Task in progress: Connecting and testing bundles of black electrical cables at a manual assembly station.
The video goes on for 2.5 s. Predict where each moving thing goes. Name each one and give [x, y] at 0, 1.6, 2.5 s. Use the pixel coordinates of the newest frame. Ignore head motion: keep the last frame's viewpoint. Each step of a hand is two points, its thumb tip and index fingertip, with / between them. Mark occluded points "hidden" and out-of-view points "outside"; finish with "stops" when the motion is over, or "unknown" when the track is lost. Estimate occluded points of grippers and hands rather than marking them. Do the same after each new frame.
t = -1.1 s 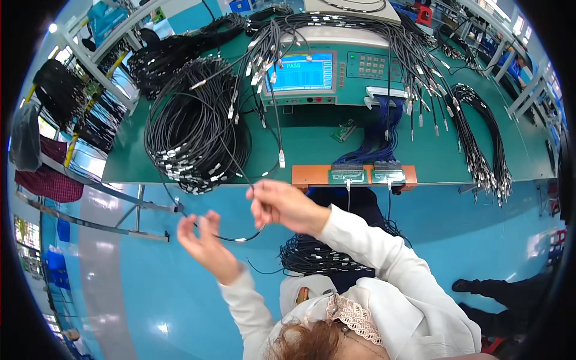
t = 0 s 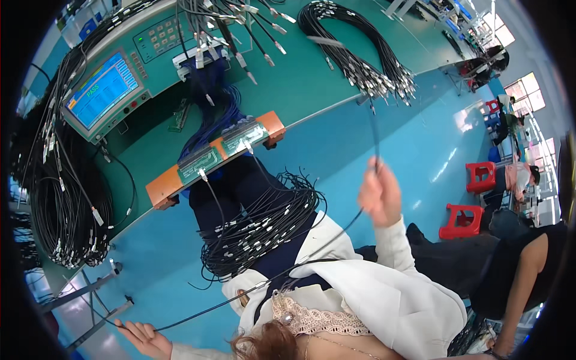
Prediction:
black cable with metal plugs and white label: [263, 283] [234, 249] [249, 218]
left hand: [120, 330]/[119, 320] [114, 304]/[113, 295] [212, 187]/[223, 188]
right hand: [384, 168]/[373, 167] [336, 133]/[327, 138] [256, 151]/[251, 162]

